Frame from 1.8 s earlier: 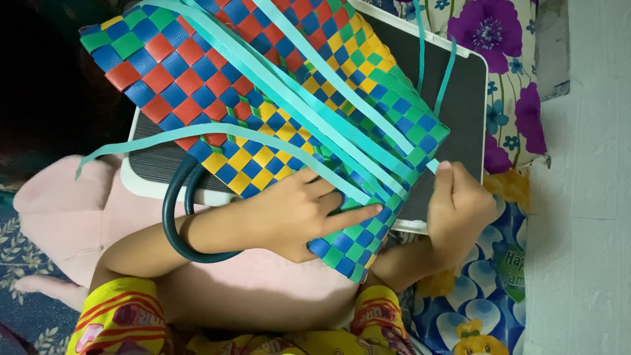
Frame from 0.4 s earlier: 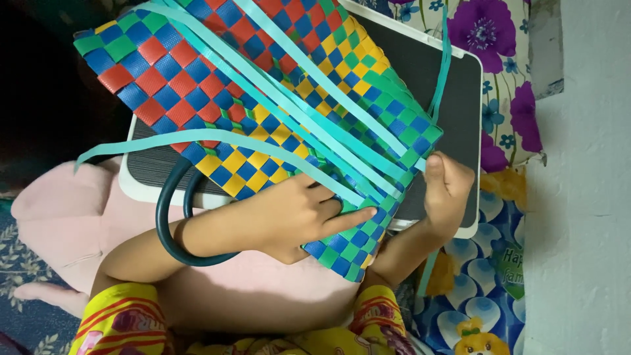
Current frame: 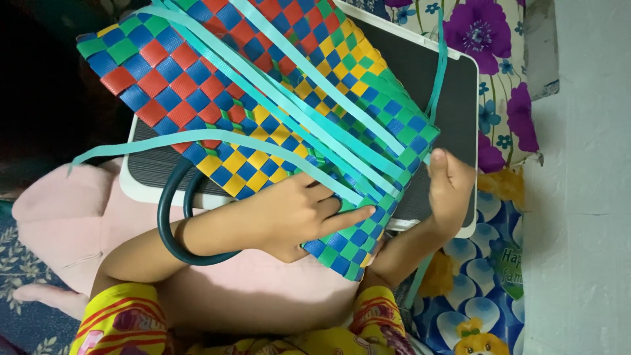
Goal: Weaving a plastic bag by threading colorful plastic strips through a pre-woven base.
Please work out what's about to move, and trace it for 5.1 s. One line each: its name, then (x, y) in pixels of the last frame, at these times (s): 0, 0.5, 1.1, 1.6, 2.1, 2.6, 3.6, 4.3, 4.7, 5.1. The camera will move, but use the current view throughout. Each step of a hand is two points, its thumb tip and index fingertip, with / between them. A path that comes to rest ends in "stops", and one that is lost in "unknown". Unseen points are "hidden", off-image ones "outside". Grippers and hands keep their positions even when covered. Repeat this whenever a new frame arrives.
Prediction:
light turquoise plastic strip: (428, 160) (428, 261) (424, 161) (433, 164) (430, 151) (432, 168) (424, 162) (421, 155) (422, 148) (424, 158)
left hand: (316, 239)/(371, 211) (315, 238)/(370, 213) (318, 232)/(369, 213) (311, 235)/(369, 216) (316, 238)/(369, 217) (312, 237)/(369, 217) (305, 240)/(370, 219) (301, 230)/(370, 217) (302, 233)/(368, 219) (302, 236)/(365, 221)
right hand: (437, 151)/(441, 182) (432, 150)/(433, 179) (438, 157)/(424, 183) (454, 159)/(439, 177) (439, 149)/(430, 172) (450, 166)/(439, 186) (439, 162)/(422, 173) (433, 166)/(420, 181) (435, 157)/(422, 172) (435, 164)/(424, 179)

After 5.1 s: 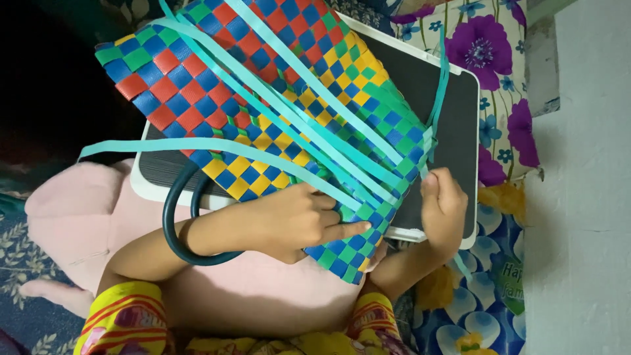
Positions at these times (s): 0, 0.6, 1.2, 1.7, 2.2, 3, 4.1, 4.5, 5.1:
light turquoise plastic strip: (425, 168) (420, 160) (421, 162) (422, 164) (417, 153) (411, 157) (407, 138) (401, 131) (390, 123)
right hand: (435, 174)/(424, 188) (432, 162)/(422, 179) (435, 161)/(427, 179) (436, 166)/(429, 185) (433, 173)/(427, 196) (437, 158)/(425, 174) (434, 159)/(421, 181) (437, 161)/(425, 186) (437, 162)/(425, 185)

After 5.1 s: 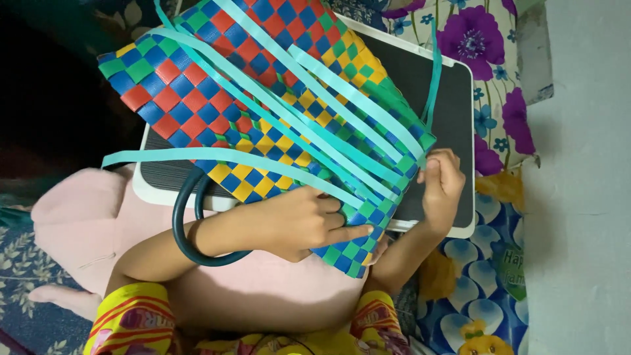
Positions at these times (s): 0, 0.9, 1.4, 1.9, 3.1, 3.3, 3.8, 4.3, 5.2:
light turquoise plastic strip: (386, 120) (377, 130) (376, 118) (362, 110) (369, 64) (361, 70) (351, 60) (347, 53) (325, 71)
left hand: (311, 231)/(368, 229) (320, 230)/(372, 230) (324, 228)/(374, 231) (320, 231)/(372, 232) (320, 228)/(371, 229) (320, 227)/(371, 232) (314, 227)/(372, 231) (313, 226)/(373, 229) (318, 223)/(370, 230)
right hand: (434, 157)/(423, 179) (434, 152)/(426, 170) (435, 161)/(429, 178) (437, 155)/(425, 173) (436, 155)/(422, 171) (431, 157)/(424, 178) (434, 155)/(423, 175) (429, 154)/(420, 173) (453, 152)/(432, 167)

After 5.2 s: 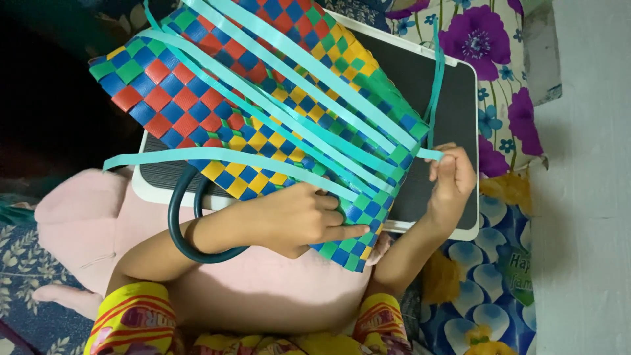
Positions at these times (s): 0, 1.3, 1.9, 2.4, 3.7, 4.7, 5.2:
light turquoise plastic strip: (322, 73) (307, 87) (312, 91) (329, 74) (326, 68) stops
long teal plastic strip: (438, 55) (438, 55) (438, 55) (438, 55) (438, 55) (432, 54) (488, 95)
left hand: (313, 226)/(365, 233) (317, 230)/(368, 235) (321, 229)/(368, 235) (326, 231)/(365, 233) (320, 226)/(362, 229) (321, 225)/(363, 229) (314, 225)/(365, 228)
right hand: (452, 154)/(431, 169) (434, 152)/(418, 163) (433, 156)/(420, 161) (434, 160)/(417, 160) (436, 171)/(418, 151) (413, 166)/(411, 171) (430, 161)/(432, 166)

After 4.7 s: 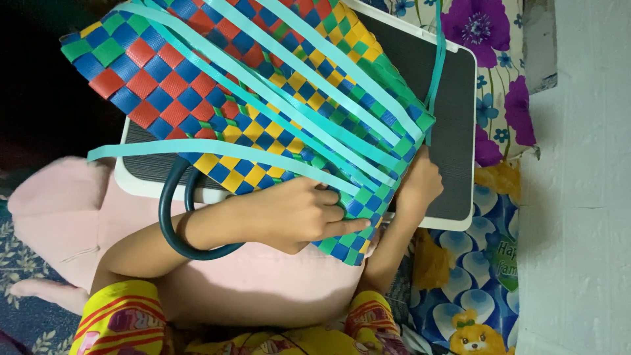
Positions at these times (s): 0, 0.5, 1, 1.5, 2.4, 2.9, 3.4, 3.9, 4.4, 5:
multicolored woven plastic bag: (262, 113) (263, 113) (267, 116) (269, 122) stops
long teal plastic strip: (440, 41) (497, 88) (489, 91) (386, 68) (400, 65) (480, 47) (369, 124) (322, 161) (336, 176) (358, 160)
left hand: (322, 222)/(366, 226) (315, 222)/(369, 226) (312, 230)/(377, 232) (322, 225)/(382, 223) (326, 224)/(383, 231) (328, 223)/(383, 229) (325, 219)/(383, 228) (323, 221)/(383, 241) (325, 226)/(378, 217) (322, 222)/(381, 219)
right hand: (413, 159)/(411, 163) (432, 154)/(434, 159) (429, 183)/(429, 189) (437, 192)/(437, 193) (469, 211)/(463, 210) (468, 218)/(467, 218) (463, 222)/(463, 223) (450, 209)/(442, 213) (453, 200)/(448, 210) (456, 198)/(450, 211)

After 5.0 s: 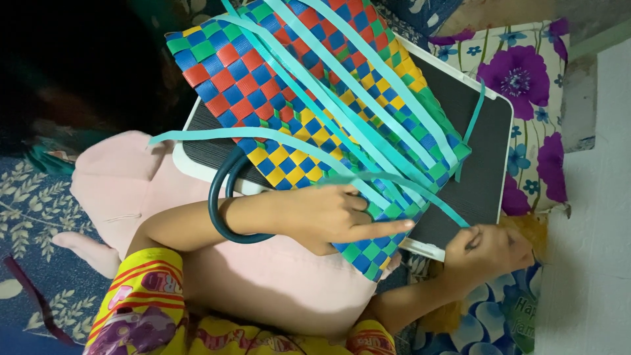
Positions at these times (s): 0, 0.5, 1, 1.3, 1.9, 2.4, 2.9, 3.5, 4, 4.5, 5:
long teal plastic strip: (386, 177) (372, 237) (332, 179) (332, 190) (339, 195) (381, 208) (397, 228) (431, 253) (438, 245) (436, 256) (402, 243)
left hand: (347, 225)/(406, 228) (343, 231)/(400, 222) (344, 231)/(399, 220) (338, 232)/(396, 218) (334, 241)/(355, 233) (336, 237)/(343, 232) (356, 235)/(397, 236) (356, 230)/(400, 238) (342, 231)/(397, 241) (351, 229)/(403, 225) (355, 234)/(402, 229)
right hand: (479, 230)/(472, 241) (468, 239)/(463, 250) (452, 223)/(449, 235) (456, 228)/(452, 239) (340, 238)/(346, 217) (288, 191)/(299, 153) (420, 232)/(408, 208) (447, 261)/(458, 286) (458, 237)/(456, 268) (431, 243)/(441, 270) (411, 245)/(413, 254)

